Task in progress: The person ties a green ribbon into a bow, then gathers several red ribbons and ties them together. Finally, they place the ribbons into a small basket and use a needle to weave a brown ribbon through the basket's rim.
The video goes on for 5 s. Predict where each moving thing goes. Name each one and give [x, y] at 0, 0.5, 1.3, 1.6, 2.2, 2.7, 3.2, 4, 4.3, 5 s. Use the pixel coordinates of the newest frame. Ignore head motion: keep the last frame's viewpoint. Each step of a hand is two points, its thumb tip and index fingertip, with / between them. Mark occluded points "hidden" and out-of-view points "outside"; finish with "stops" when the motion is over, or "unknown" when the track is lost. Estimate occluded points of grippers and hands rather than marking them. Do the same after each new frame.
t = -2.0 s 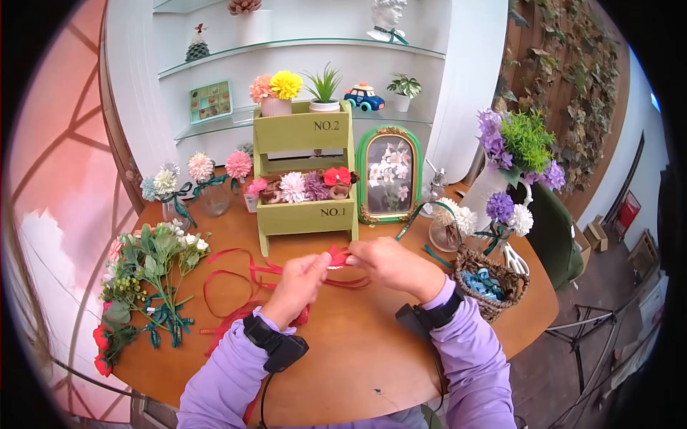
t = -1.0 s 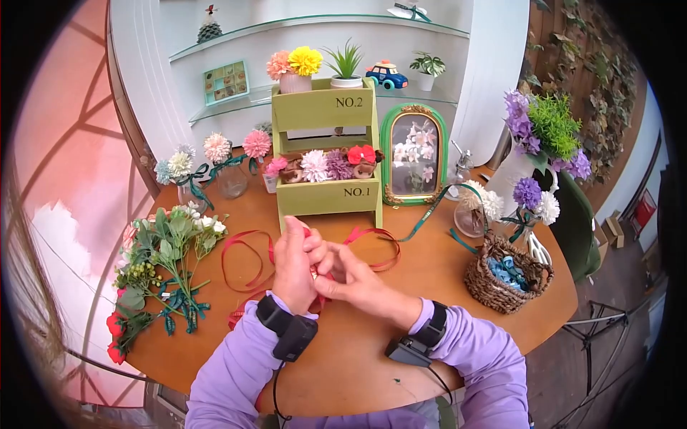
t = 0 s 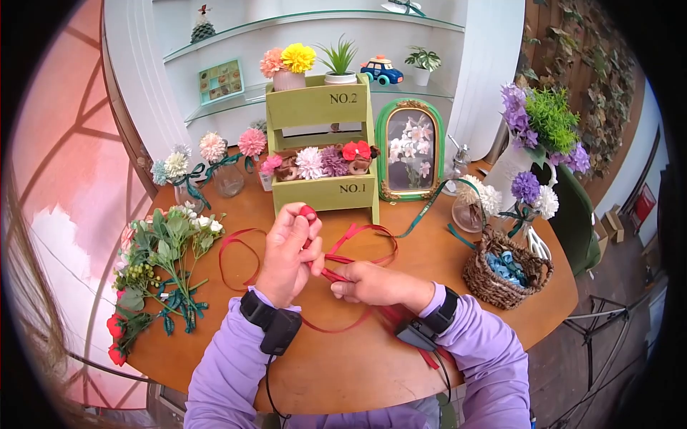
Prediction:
bundle of red ribbons: [322, 268] [339, 262] [350, 252] [344, 249] [335, 241] [338, 241] [336, 240] [300, 247] [336, 239] [342, 246]
left hand: [303, 213]/[310, 214] [336, 248]/[340, 248] [344, 254]/[345, 248] [348, 254]/[342, 243] [328, 238]/[328, 252] [349, 243]/[347, 253] [341, 235]/[352, 239] [296, 215]/[306, 232] [337, 239]/[337, 243] [340, 240]/[345, 261]
right hand: [333, 289]/[340, 295] [348, 270]/[358, 281] [355, 255]/[357, 259] [356, 251]/[363, 259] [350, 250]/[360, 249] [354, 255]/[362, 250] [346, 268]/[351, 256] [329, 286]/[338, 284] [339, 267]/[343, 264] [349, 252]/[359, 242]

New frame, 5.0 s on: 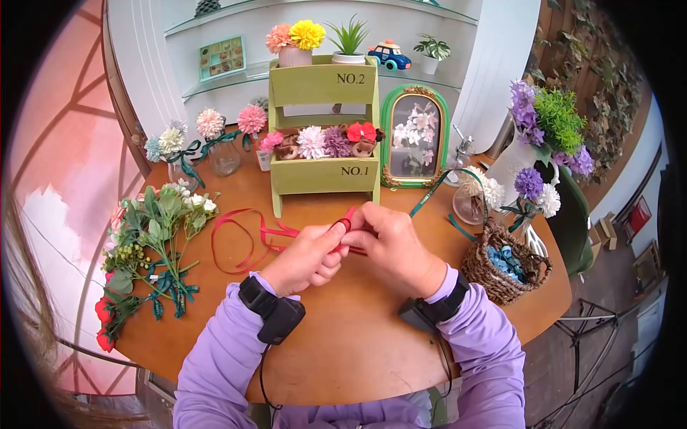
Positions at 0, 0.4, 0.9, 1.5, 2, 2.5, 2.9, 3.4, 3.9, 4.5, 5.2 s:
bundle of red ribbons: [343, 230] [345, 246] [339, 245] [337, 249] [263, 197] [226, 209] [220, 211] [187, 209] [174, 212] [246, 235] [253, 232]
red ribbon with gold lettering: hidden hidden hidden hidden [308, 236] [308, 236] [308, 236] [296, 250] [306, 248] [291, 236] [322, 248]
long red satin ribbon: hidden hidden hidden hidden [349, 219] [354, 216] [362, 217] [342, 194] [385, 232] [291, 268] [363, 297]
left hand: [342, 223]/[347, 245] [337, 219]/[345, 250] [323, 211]/[329, 260] [350, 253]/[341, 270] [262, 201]/[260, 221] [226, 215]/[228, 233] [223, 218]/[228, 235] [194, 213]/[201, 227] [178, 213]/[188, 225] [241, 239]/[247, 251] [253, 234]/[267, 253]
right hand: [351, 236]/[362, 226] [334, 271]/[327, 208] [336, 256]/[336, 241] [345, 247]/[348, 244] [362, 241]/[366, 228] [371, 220]/[367, 209] [361, 193]/[360, 192] [365, 199]/[368, 199] [388, 197]/[384, 185] [294, 243]/[288, 244] [323, 249]/[309, 243]

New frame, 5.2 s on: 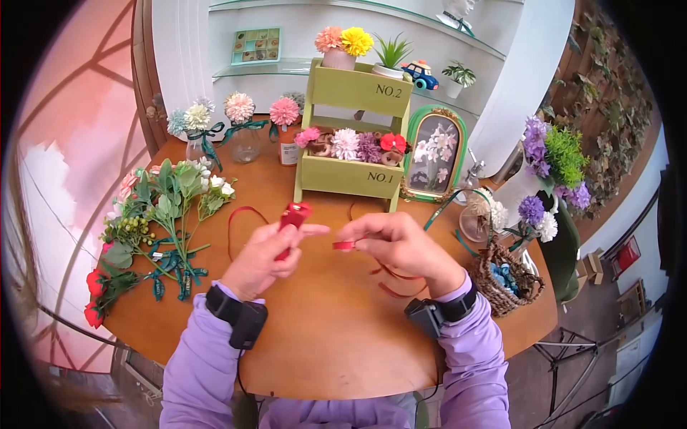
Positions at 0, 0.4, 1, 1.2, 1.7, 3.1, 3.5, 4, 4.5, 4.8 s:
bundle of red ribbons: [292, 220] [291, 220] [309, 236] [318, 244] [373, 312] [369, 280] [330, 254] [327, 236] [354, 283] [317, 232]
red ribbon with gold lettering: [345, 246] [341, 235] [341, 242] [346, 250] [353, 279] [342, 273] [314, 267] [326, 252] [344, 263] [315, 252]
left hand: [293, 222]/[302, 242] [292, 225]/[294, 241] [303, 245]/[309, 246] [312, 264]/[320, 255] [368, 327]/[383, 312] [355, 282]/[367, 284] [310, 257]/[313, 252] [319, 245]/[323, 258] [344, 284]/[333, 285] [312, 241]/[314, 252]
right hand: [359, 244]/[345, 237] [381, 224]/[374, 215] [385, 230]/[381, 222] [395, 236]/[388, 229] [369, 234]/[365, 227] [355, 259]/[354, 254] [335, 304]/[330, 293] [350, 265]/[352, 261] [362, 257]/[367, 252] [341, 273]/[341, 265]

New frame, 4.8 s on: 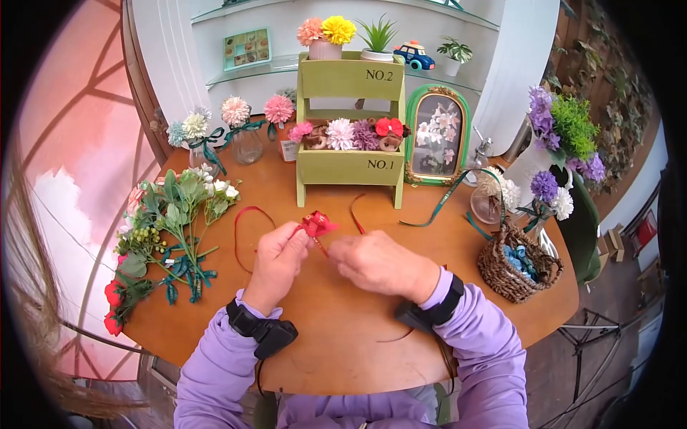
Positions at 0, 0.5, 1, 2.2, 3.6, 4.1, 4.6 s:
bundle of red ribbons: [313, 226] [337, 250] [353, 280] [348, 255] [316, 280] [335, 283] [329, 271]
red ribbon with gold lettering: [320, 246] [338, 242] [363, 260] [353, 230] [319, 263] [327, 269] [336, 250]
left hand: [308, 236]/[313, 246] [328, 272]/[330, 267] [346, 274]/[343, 278] [333, 254]/[345, 241] [330, 260]/[327, 253] [332, 255]/[329, 242] [333, 266]/[331, 249]
right hand: [340, 266]/[340, 258] [349, 268]/[358, 259] [392, 202]/[397, 198] [350, 217]/[345, 227] [329, 259]/[322, 258] [327, 261]/[328, 266] [334, 243]/[334, 250]

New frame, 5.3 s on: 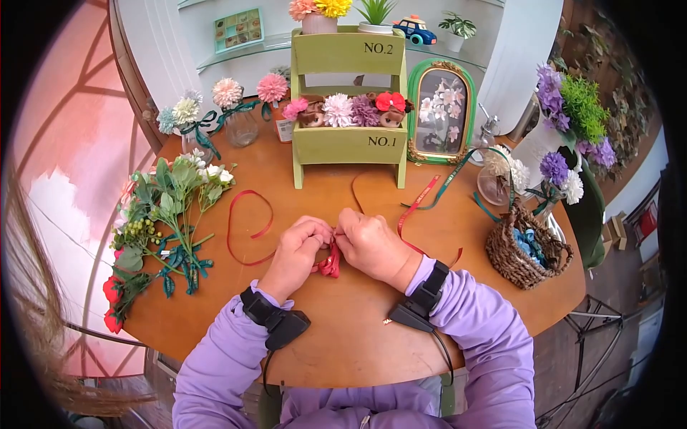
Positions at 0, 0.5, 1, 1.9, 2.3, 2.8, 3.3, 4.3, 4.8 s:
bundle of red ribbons: [330, 261] [328, 263] [333, 247] [348, 236] [339, 244] [343, 256] [339, 255] [341, 256] [336, 250]
red ribbon with gold lettering: [334, 240] [331, 243] [333, 247] [336, 235] [341, 244] [348, 235] [345, 232] [338, 231] [329, 234]
left hand: [324, 240]/[326, 241] [323, 240]/[321, 242] [308, 237]/[313, 230] [320, 239]/[317, 237] [341, 251]/[342, 253] [331, 239]/[330, 232] [331, 241]/[334, 238] [333, 239]/[334, 242] [328, 237]/[327, 244]
right hand: [342, 234]/[346, 229] [334, 239]/[345, 230] [353, 261]/[361, 252] [347, 224]/[350, 230] [341, 233]/[335, 235] [332, 231]/[334, 246] [334, 229]/[339, 234] [329, 236]/[337, 229] [337, 239]/[336, 231]

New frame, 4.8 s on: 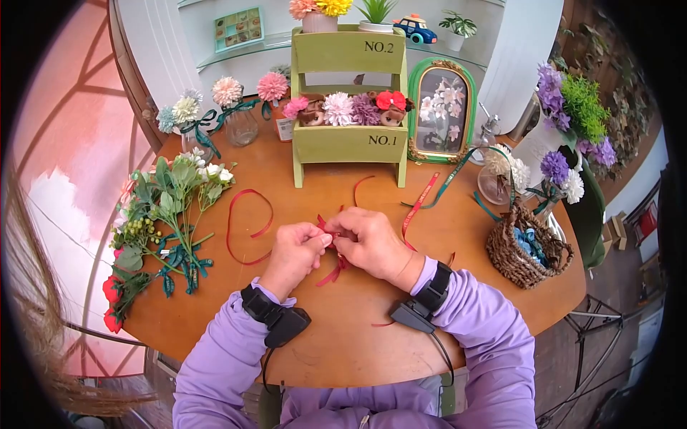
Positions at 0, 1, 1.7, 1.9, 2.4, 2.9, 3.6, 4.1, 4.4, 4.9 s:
bundle of red ribbons: [336, 249] [330, 252] [336, 236] [334, 235] [334, 234] [333, 235] [366, 207] [539, 226] [540, 232] [543, 244]
red ribbon with gold lettering: [330, 233] [327, 236] [331, 236] [331, 236] [334, 234] [333, 235] [372, 206] [542, 227] [542, 232] [543, 244]
left hand: [329, 236]/[327, 243] [320, 235]/[325, 237] [315, 235]/[314, 240] [313, 236]/[312, 240] [321, 234]/[316, 233] [323, 235]/[325, 238] [325, 230]/[334, 238] [337, 249]/[340, 248] [346, 257]/[347, 246] [392, 271]/[400, 246]
right hand: [337, 238]/[336, 230] [337, 238]/[336, 234] [354, 240]/[362, 236] [354, 241]/[361, 237] [344, 242]/[346, 227] [338, 239]/[332, 228] [382, 209]/[376, 196] [551, 234]/[551, 224] [515, 241]/[519, 236] [403, 268]/[403, 262]

